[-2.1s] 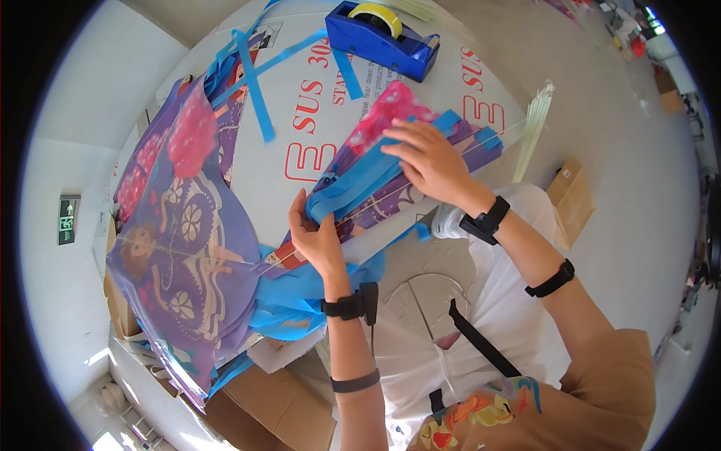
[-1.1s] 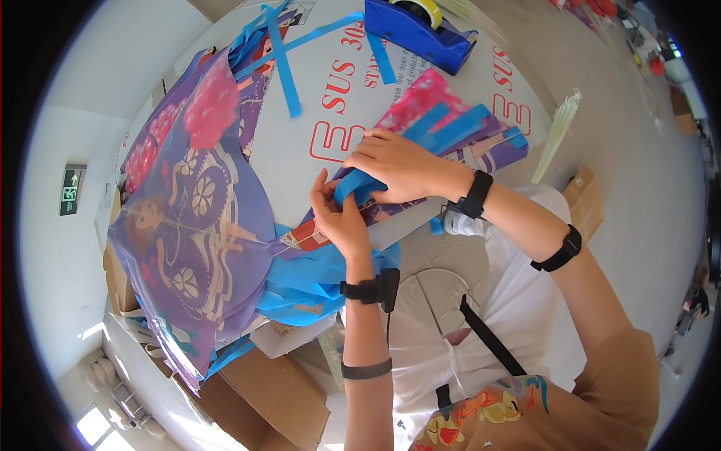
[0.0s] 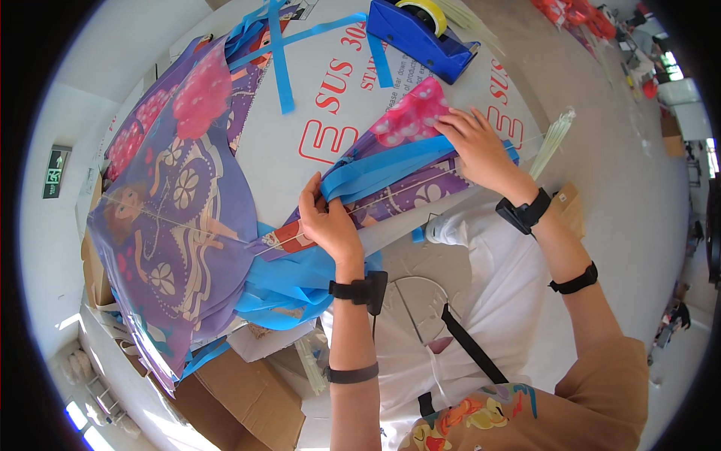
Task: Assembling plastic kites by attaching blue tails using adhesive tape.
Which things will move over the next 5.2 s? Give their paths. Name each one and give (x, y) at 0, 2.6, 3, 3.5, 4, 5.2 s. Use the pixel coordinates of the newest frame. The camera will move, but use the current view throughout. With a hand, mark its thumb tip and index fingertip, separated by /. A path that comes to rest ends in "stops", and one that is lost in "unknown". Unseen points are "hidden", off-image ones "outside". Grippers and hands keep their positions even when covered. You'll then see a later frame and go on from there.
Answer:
left hand: (330, 191)/(318, 175) (338, 216)/(342, 192) (344, 219)/(346, 188) (344, 229)/(346, 190) (341, 227)/(344, 189) (378, 218)/(386, 180)
right hand: (461, 151)/(439, 125) (400, 160)/(402, 155) (423, 143)/(423, 138) (418, 189)/(417, 162) (391, 174)/(393, 153) (400, 150)/(400, 139)

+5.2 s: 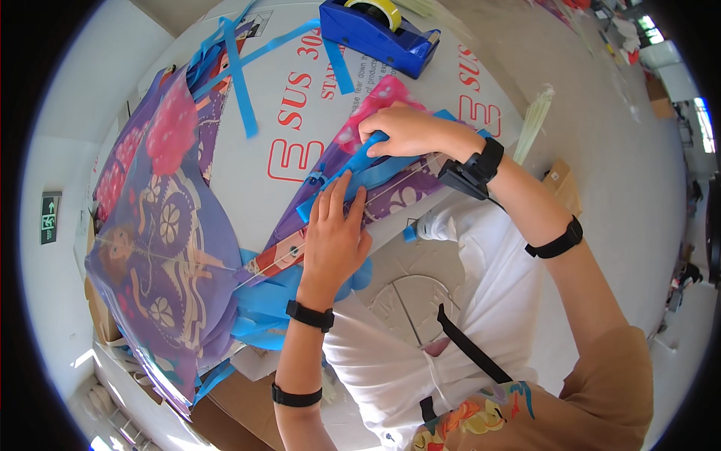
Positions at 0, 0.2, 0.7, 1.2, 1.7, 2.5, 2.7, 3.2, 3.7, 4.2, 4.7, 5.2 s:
blue ribbon kite tail: (363, 165) (367, 168) (368, 172) (359, 171) (352, 178) (351, 175) (343, 174) (329, 170) (359, 147) (373, 151) (397, 138) (361, 119)
left hand: (358, 229)/(359, 190) (358, 228)/(360, 190) (359, 229)/(363, 188) (354, 227)/(358, 197) (343, 217)/(313, 184) (310, 217)/(300, 171) (313, 205)/(291, 169) (271, 189)/(268, 169) (245, 187)/(253, 165) (210, 207)/(209, 198) (364, 165)/(358, 157) (319, 153)/(318, 150)
right hand: (371, 155)/(370, 144) (375, 156)/(373, 147) (378, 163)/(375, 155) (378, 167)/(376, 155) (370, 163)/(371, 161) (370, 156)/(364, 150) (357, 183)/(337, 152) (351, 188)/(349, 166) (330, 201)/(318, 167) (321, 170)/(319, 164) (385, 147)/(379, 138) (392, 102)/(375, 100)

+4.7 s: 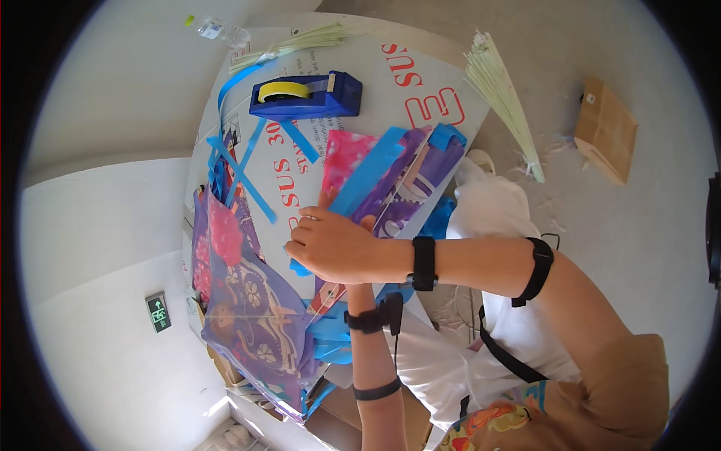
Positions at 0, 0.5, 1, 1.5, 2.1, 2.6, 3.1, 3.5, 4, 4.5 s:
folded purple and pink kite: (374, 201) (374, 201) (374, 201) (374, 201) (374, 201) (374, 201) (374, 201) (357, 220) (348, 216) (350, 211)
blue ribbon kite tail: (358, 186) (325, 186) (369, 190) (366, 195) (364, 198) (368, 192) (374, 190) (372, 186) (358, 203) hidden
left hand: (349, 216)/(344, 211) (320, 217)/(319, 214) (331, 238)/(325, 233) (333, 247)/(310, 235) (331, 253)/(304, 241) (368, 249)/(342, 219) (382, 251)/(353, 222) (373, 256)/(355, 224) (343, 253)/(338, 247) (337, 242)/(331, 238)
right hand: (336, 213)/(329, 208) (319, 179)/(311, 182) (386, 139)/(392, 139) (394, 134)/(391, 130) (395, 144)/(387, 142) (388, 147)/(390, 141) (392, 162)/(373, 147) (408, 197)/(389, 194) (395, 172)/(385, 165) (397, 144)/(393, 134)

